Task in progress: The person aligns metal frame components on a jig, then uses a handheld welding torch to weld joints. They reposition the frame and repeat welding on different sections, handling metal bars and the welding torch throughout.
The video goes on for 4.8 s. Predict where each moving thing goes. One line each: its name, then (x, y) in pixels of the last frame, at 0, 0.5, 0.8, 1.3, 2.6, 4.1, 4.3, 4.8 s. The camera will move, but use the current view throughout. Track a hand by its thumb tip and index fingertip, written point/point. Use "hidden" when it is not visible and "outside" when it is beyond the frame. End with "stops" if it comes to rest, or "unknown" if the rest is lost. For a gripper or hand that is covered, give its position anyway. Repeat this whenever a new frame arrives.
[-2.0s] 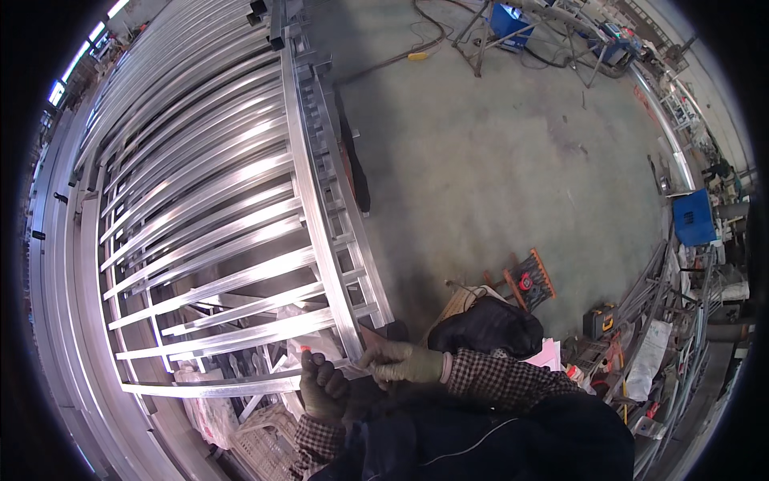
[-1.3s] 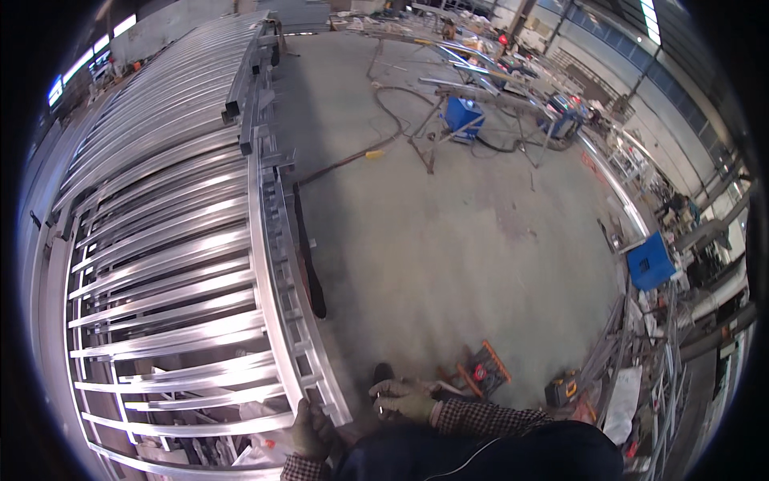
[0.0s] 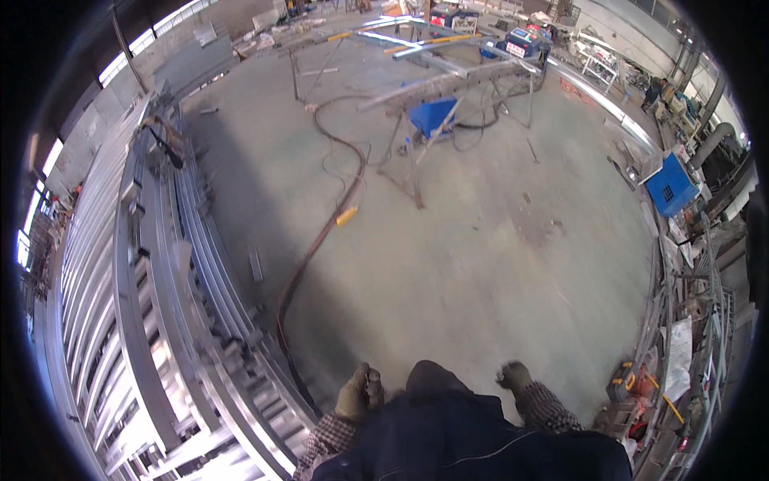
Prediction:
handful of bolts: hidden (307, 237) (285, 179) hidden hidden hidden hidden hidden
small silver bolt: (462, 333) (439, 257) hidden hidden (412, 52) stops
left hand: (359, 364)/(375, 378) (297, 228)/(308, 234) (283, 170)/(293, 171) (285, 111)/(288, 117) (396, 63)/(395, 73) stops
right hand: (497, 373)/(501, 375) (437, 251)/(440, 254) (371, 158)/(372, 161) (335, 114)/(334, 115) (415, 51)/(415, 50) stops

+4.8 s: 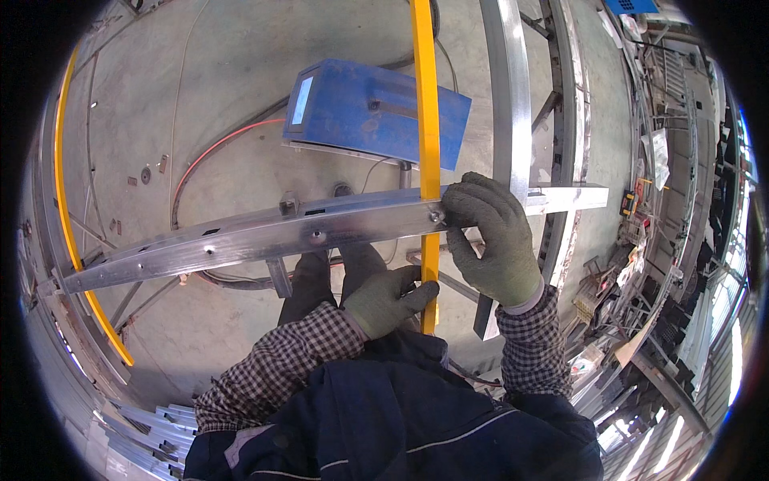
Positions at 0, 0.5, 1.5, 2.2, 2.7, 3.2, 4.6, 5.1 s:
yellow bar: (428, 106) (428, 41) stops
yellow bar: (61, 198) (61, 198) (61, 198) (54, 198) (63, 187) (65, 178) (47, 143) (47, 143)
silver square tube: (46, 204) (46, 204) (46, 204) (46, 204) (46, 204) (46, 204) (56, 158) hidden
silver rail with holes: (298, 228) (298, 228) (298, 228) (298, 228) (298, 228) (298, 228) (184, 248) (167, 256)
handful of bolts: hidden (325, 322) (134, 334) hidden hidden hidden hidden hidden
small silver bolt: hidden hidden (121, 338) (91, 268) (94, 266) hidden (94, 267) hidden
left hand: (434, 284)/(420, 278) (349, 316)/(357, 280) (111, 324)/(126, 306) (124, 332)/(135, 326) (128, 324)/(142, 319) (123, 317)/(138, 310) (77, 262)/(82, 265) (60, 269)/(73, 260)
right hand: (455, 227)/(449, 199) (385, 314)/(374, 288) (107, 342)/(105, 334) (82, 269)/(79, 264) (87, 267)/(84, 265) (91, 270)/(86, 264) (119, 275)/(106, 242) (146, 312)/(135, 281)

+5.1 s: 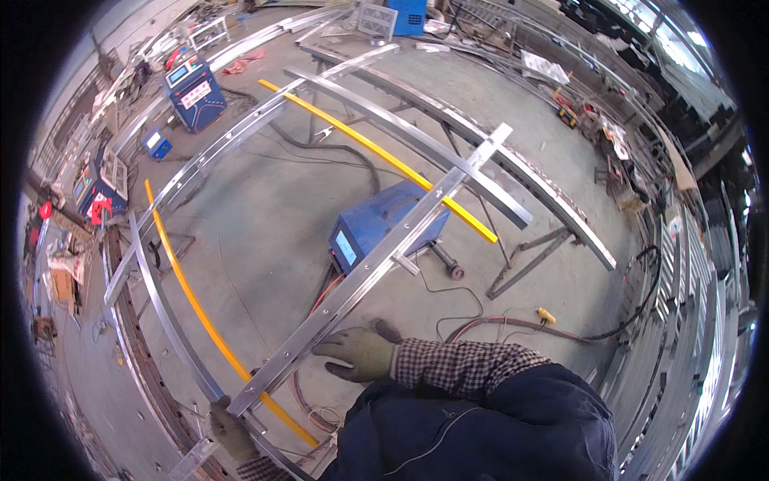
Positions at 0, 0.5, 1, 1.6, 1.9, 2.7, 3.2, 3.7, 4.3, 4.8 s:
silver square tube: (408, 132) (408, 132) (416, 153) (411, 133) (397, 119) (420, 139) (437, 145) (452, 148) stops
silver square tube: (166, 322) (186, 277) stops
silver rail with holes: (336, 307) (365, 268) (372, 251) (359, 281) (339, 300) (367, 282) (362, 275) (342, 267) (338, 261) (328, 271)
left hand: (218, 401)/(230, 401) (341, 294)/(326, 290) (365, 277)/(346, 274) (380, 267)/(365, 263) (379, 250)/(369, 256) (364, 260)/(354, 263) (353, 268)/(344, 269) (347, 266)/(340, 265) (347, 261)/(340, 260) (453, 299)/(457, 309)
right hand: (331, 366)/(315, 347) (489, 243)/(494, 225) (509, 227)/(509, 208) (524, 229)/(527, 209) (519, 198)/(520, 179) (493, 204)/(491, 187) (530, 231)/(533, 219) (515, 403)/(516, 405) (527, 381)/(524, 380) (530, 387)/(527, 389)

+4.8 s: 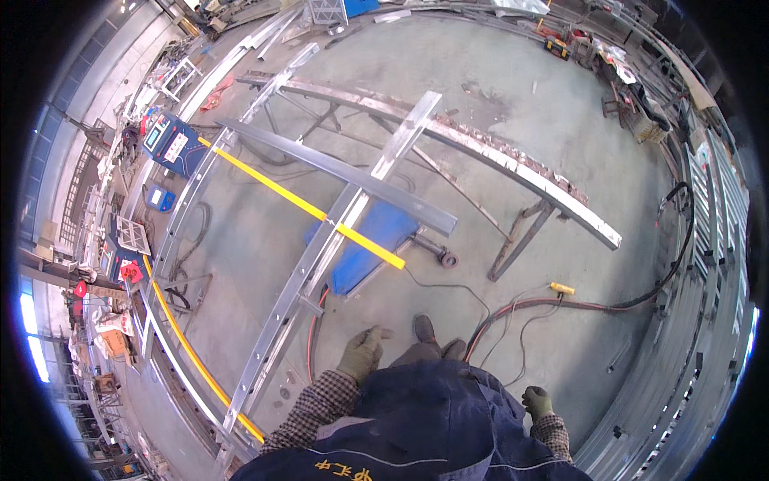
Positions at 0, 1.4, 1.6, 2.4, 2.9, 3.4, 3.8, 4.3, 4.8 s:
handheld welding torch: (666, 202) (666, 202) (666, 202) (666, 202) (666, 202) (666, 202) (666, 202) (662, 224) (660, 228)
handful of bolts: hidden (399, 423) (403, 449) (510, 469) (605, 418) (663, 327) (692, 248) hidden hidden
left hand: (376, 328)/(389, 335) (374, 417)/(386, 415) (380, 438)/(394, 440) (508, 452)/(516, 460) (609, 398)/(613, 406) (664, 307)/(668, 314) (691, 236)/(694, 242) (694, 212)/(691, 207) (693, 196)/(691, 205)
right hand: (526, 389)/(525, 390) (477, 282)/(482, 283) (488, 313)/(488, 310) (558, 471)/(557, 469) (610, 440)/(605, 439) (648, 377)/(642, 378) (685, 314)/(678, 318) (696, 226)/(697, 231) (693, 217)/(691, 218)

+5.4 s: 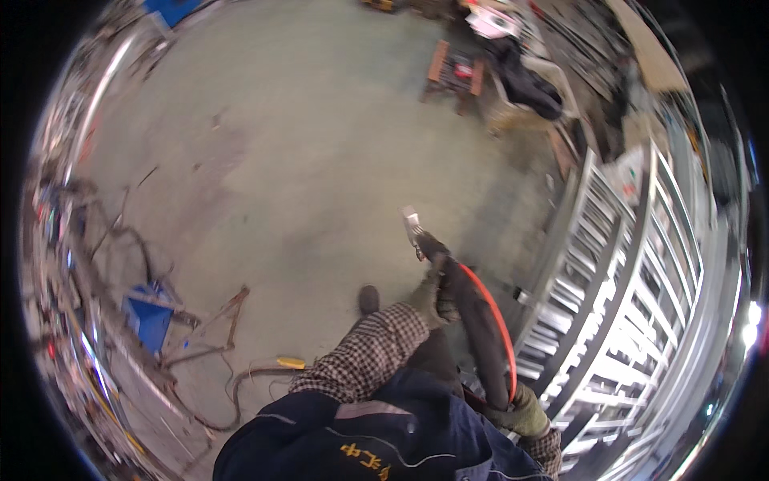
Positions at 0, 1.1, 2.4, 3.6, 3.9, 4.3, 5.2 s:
handheld welding torch: (418, 234) (180, 197) (121, 210) (125, 246) stops
silver rail with holes: (114, 367) (114, 367) (137, 399) (138, 408) (139, 408) (137, 414) (134, 416)
left hand: (442, 258)/(464, 274) (259, 266)/(267, 255) (95, 334)/(102, 337) stops
right hand: (488, 412)/(486, 393) (115, 289)/(123, 271) (77, 262)/(84, 259) (83, 283)/(91, 285) (83, 284)/(91, 286) (82, 285)/(88, 289) (80, 290)/(86, 293)

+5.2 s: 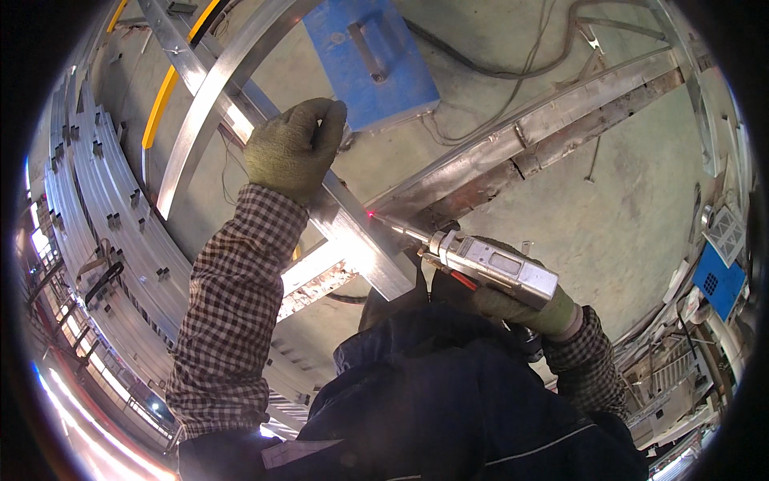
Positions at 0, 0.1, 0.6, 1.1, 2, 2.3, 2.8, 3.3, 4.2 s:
silver rail with holes: (165, 30) (167, 28) (167, 27) (169, 26) (192, 39) (192, 34) (191, 32) (196, 30) (186, 36)
left hand: (342, 114)/(328, 114) (342, 114)/(329, 114) (346, 117)/(328, 112) (337, 115)/(328, 120) (335, 115)/(322, 109) (334, 114)/(319, 113) (327, 124)/(319, 112) (326, 119)/(320, 103) (321, 123)/(318, 123)
right hand: (474, 301)/(466, 262) (476, 301)/(467, 263) (480, 301)/(469, 256) (484, 303)/(469, 254) (484, 313)/(475, 256) (482, 308)/(473, 253) (493, 298)/(476, 254) (492, 308)/(478, 256) (492, 302)/(476, 249)

